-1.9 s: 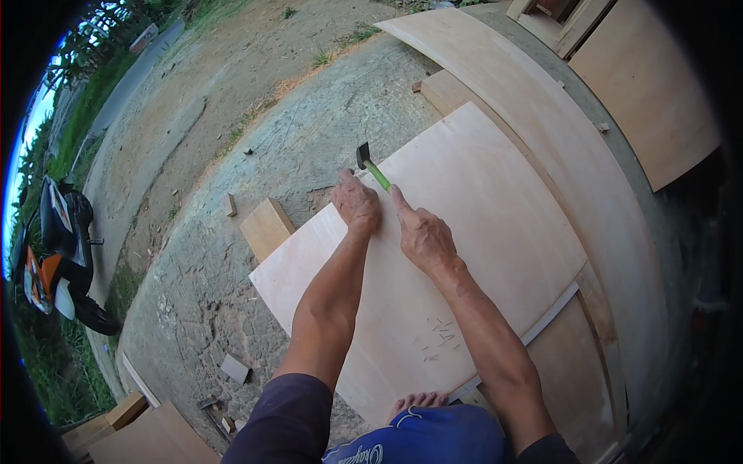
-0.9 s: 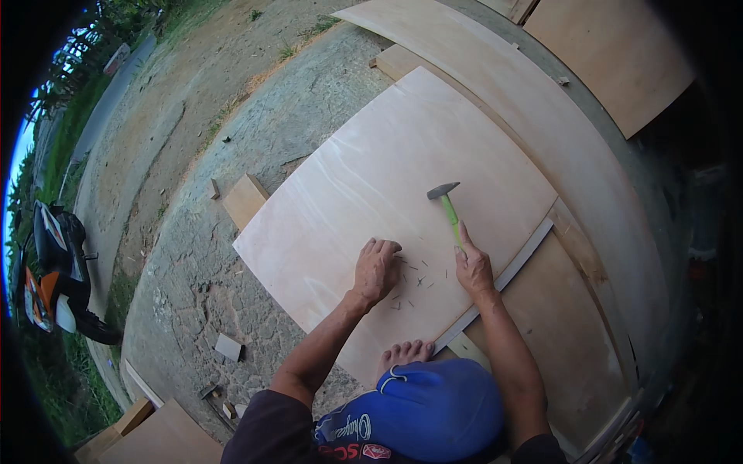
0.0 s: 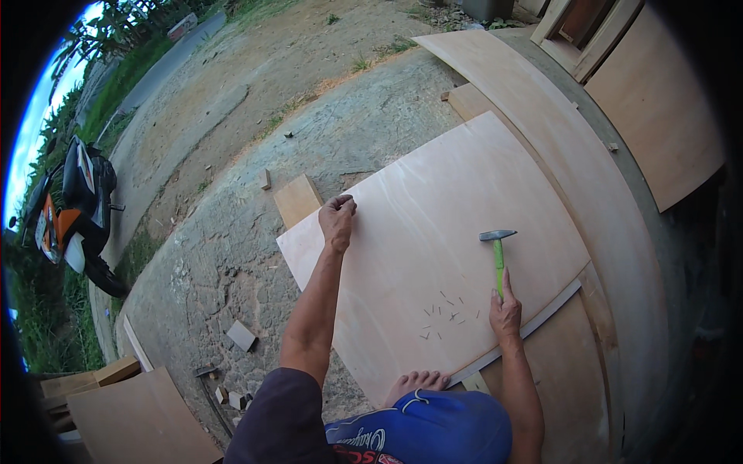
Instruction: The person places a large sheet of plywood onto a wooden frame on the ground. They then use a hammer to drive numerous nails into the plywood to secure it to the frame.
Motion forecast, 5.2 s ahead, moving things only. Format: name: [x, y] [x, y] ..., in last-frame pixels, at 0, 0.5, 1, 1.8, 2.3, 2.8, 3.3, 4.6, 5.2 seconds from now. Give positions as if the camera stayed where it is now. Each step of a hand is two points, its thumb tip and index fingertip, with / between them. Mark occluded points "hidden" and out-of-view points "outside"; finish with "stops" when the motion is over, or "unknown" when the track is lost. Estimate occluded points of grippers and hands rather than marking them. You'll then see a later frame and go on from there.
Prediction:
hammer with green handle: [499, 255] [396, 196] [360, 185] [360, 188] [450, 239] [489, 274] [483, 267] [320, 217] [320, 211]
small nail: hidden hidden hidden hidden hidden [410, 296] [315, 231] [314, 222] hidden
left hand: [353, 200]/[351, 198] [354, 194]/[344, 184] [355, 196]/[344, 185] [344, 196]/[339, 188] [364, 233]/[360, 220] [410, 309]/[409, 299] [319, 238]/[313, 228] [315, 223]/[307, 217] [312, 221]/[301, 214]
right hand: [495, 293]/[509, 266] [416, 242]/[416, 208] [396, 234]/[381, 202] [397, 234]/[383, 206] [462, 282]/[465, 253] [486, 312]/[498, 287] [480, 307]/[490, 282] [354, 257]/[339, 227] [358, 250]/[340, 219]

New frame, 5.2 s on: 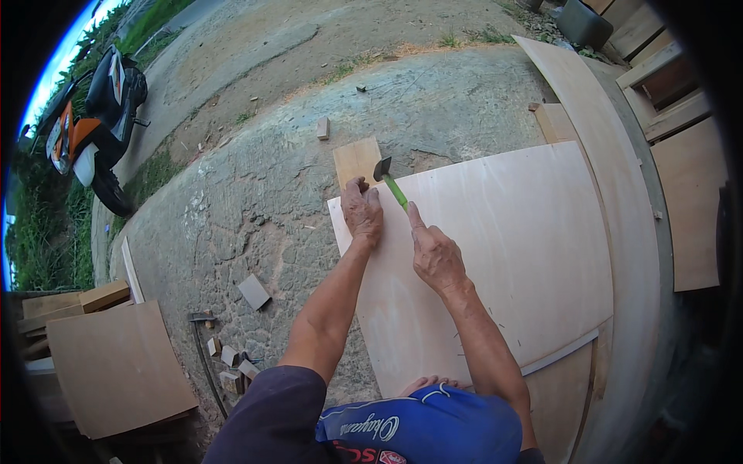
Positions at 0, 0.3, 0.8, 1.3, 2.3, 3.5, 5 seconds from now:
hammer with green handle: [392, 186] [382, 189] [387, 188] [465, 232] [538, 316] outside hidden
left hand: [371, 190]/[360, 179] [363, 194]/[360, 181] [362, 192]/[360, 182] [365, 194]/[360, 177] [379, 323]/[384, 298] unknown
right hand: [422, 240]/[413, 202] [413, 236]/[404, 203] [416, 244]/[405, 210] [469, 277]/[477, 247] [516, 327]/[534, 315] outside [522, 437]/[535, 432]

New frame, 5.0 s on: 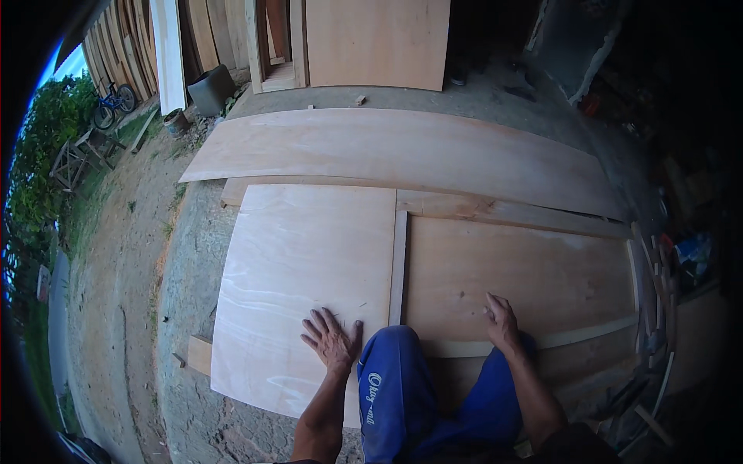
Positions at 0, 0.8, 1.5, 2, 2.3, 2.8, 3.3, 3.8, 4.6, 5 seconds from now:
long narrow plywood sheet: [406, 148] [387, 150] [379, 144] [400, 141] [441, 139] [479, 192] [470, 237] [480, 228] [429, 258] [421, 254]
left hand: [357, 325]/[320, 310] [358, 337]/[322, 326] [360, 339]/[325, 330] [355, 339]/[320, 331] [358, 327]/[324, 318] [329, 310]/[305, 297] [310, 319]/[318, 310] [306, 315]/[314, 309] [295, 293]/[305, 287] [315, 307]/[314, 298]
right hand: [486, 309]/[488, 292] [379, 179]/[378, 181] [394, 178]/[392, 174] [396, 169]/[397, 163] [410, 145]/[411, 140] [408, 222]/[411, 215] [395, 320]/[397, 307] [505, 273]/[506, 270] [504, 314]/[504, 307] [514, 311]/[512, 304]

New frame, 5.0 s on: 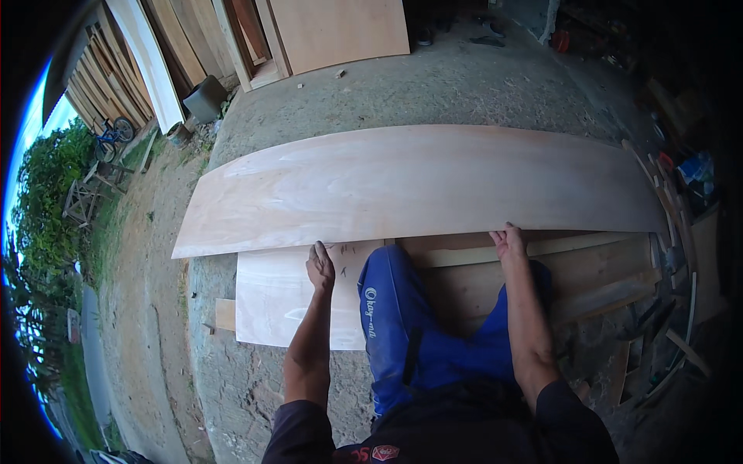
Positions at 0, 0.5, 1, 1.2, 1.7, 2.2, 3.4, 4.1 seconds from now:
long narrow plywood sheet: [406, 183] [449, 183] [487, 190] [497, 188] [487, 184] [500, 192] [507, 186] [507, 186]
left hand: [318, 242]/[319, 239] [343, 261]/[346, 266] [301, 257]/[306, 259] [308, 240]/[310, 240] [393, 260]/[398, 227] [397, 262]/[407, 239] [390, 266]/[401, 238] [400, 263]/[407, 245]
right hand: [505, 220]/[503, 215] [499, 232]/[498, 228] [490, 239]/[487, 239] [492, 242]/[490, 242] [491, 235]/[490, 233] [492, 243]/[488, 243] [519, 393]/[518, 394] [519, 387]/[530, 390]

